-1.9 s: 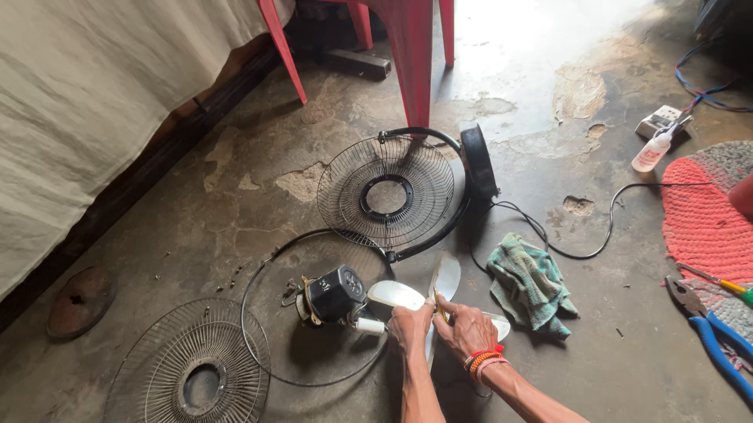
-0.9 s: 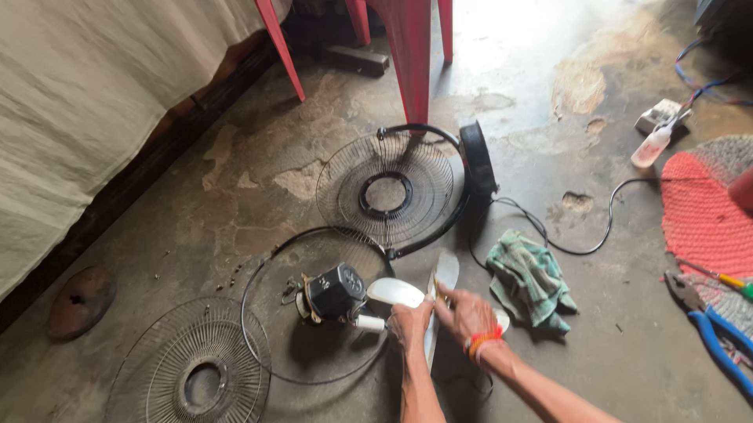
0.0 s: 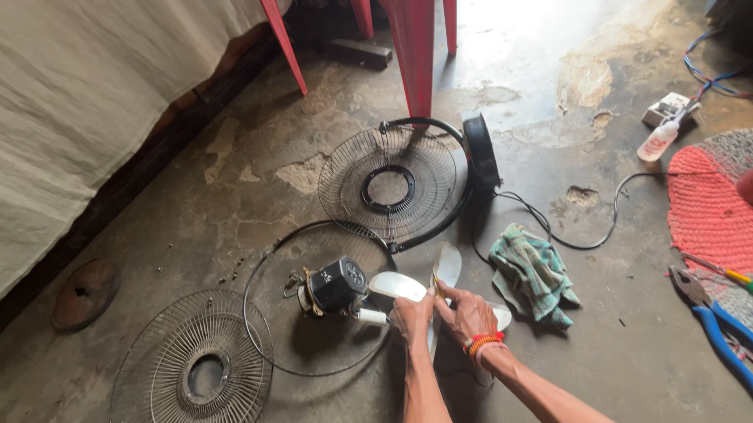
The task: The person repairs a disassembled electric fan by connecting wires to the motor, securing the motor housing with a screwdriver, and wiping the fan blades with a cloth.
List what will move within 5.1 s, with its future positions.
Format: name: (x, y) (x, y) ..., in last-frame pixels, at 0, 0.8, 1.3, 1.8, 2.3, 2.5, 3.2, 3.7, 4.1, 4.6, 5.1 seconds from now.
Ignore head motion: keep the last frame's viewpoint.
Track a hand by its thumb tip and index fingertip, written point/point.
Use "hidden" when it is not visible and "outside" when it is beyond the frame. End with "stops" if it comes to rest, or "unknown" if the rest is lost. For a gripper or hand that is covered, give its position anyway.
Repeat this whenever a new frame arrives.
small yellow-handled screwdriver: (440, 293) (440, 295) (442, 287) (444, 276) (442, 281) (438, 291) (441, 285) (440, 278) (443, 287) (446, 263) (446, 279)
right hand: (435, 303)/(440, 287) (432, 294)/(441, 284) (437, 286)/(441, 272) (440, 283)/(446, 271) (437, 289)/(439, 273) (435, 291)/(437, 275) (436, 286)/(440, 272) (434, 285)/(438, 270) (437, 285)/(442, 270) (444, 277)/(447, 268) (443, 277)/(445, 265)

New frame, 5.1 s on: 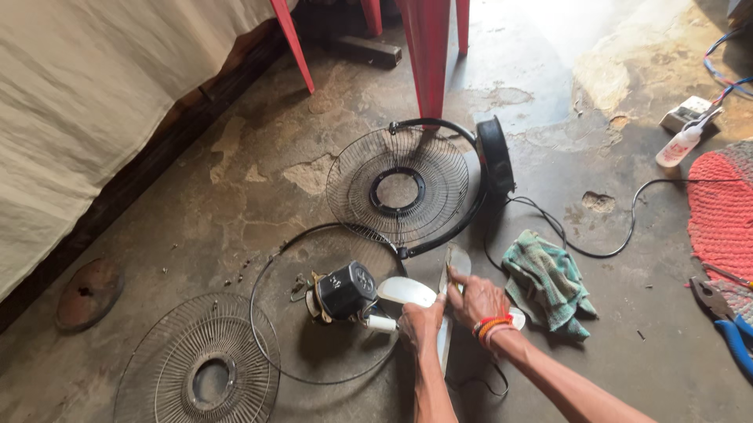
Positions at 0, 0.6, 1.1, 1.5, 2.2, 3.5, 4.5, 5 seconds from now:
small yellow-handled screwdriver: (455, 282) (451, 265) (447, 280) (450, 263) (448, 263) (458, 265) (464, 257) (466, 263)
right hand: (453, 280)/(455, 267) (447, 271)/(451, 259) (451, 278)/(452, 262) (450, 272)/(452, 260) (444, 269)/(450, 257) (454, 277)/(460, 262) (467, 275)/(468, 256) (472, 279)/(469, 254)

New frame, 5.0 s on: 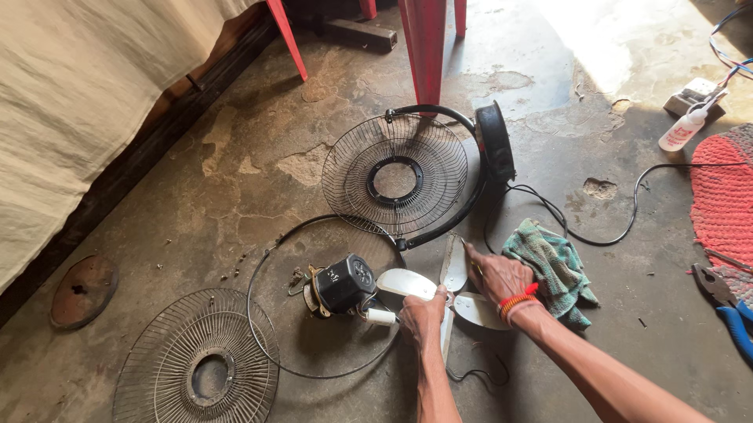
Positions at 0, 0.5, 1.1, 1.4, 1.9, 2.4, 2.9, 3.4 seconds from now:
white four-blade fan propeller: (447, 297) (447, 299) (450, 298) (450, 301) (441, 299) (440, 308) (437, 314) (448, 327)
small yellow-handled screwdriver: (473, 262) (469, 267) (486, 269) (522, 265) (555, 324) stops
green checked cloth: (549, 269) (549, 269) (549, 269) (549, 269) (581, 264) (551, 260) (513, 279) (618, 311)
left hand: (445, 287)/(428, 303) (446, 288)/(425, 303) (447, 289)/(429, 305) (448, 288)/(428, 306) (436, 275)/(422, 287) (440, 298)/(422, 306) (440, 309)/(422, 317) (448, 316)/(423, 328)
right hand: (474, 269)/(470, 244) (471, 269)/(457, 252) (481, 273)/(467, 255) (495, 258)/(482, 239) (508, 252)/(514, 235) (524, 254)/(517, 234) (467, 287)/(445, 264) (543, 252)/(543, 247)

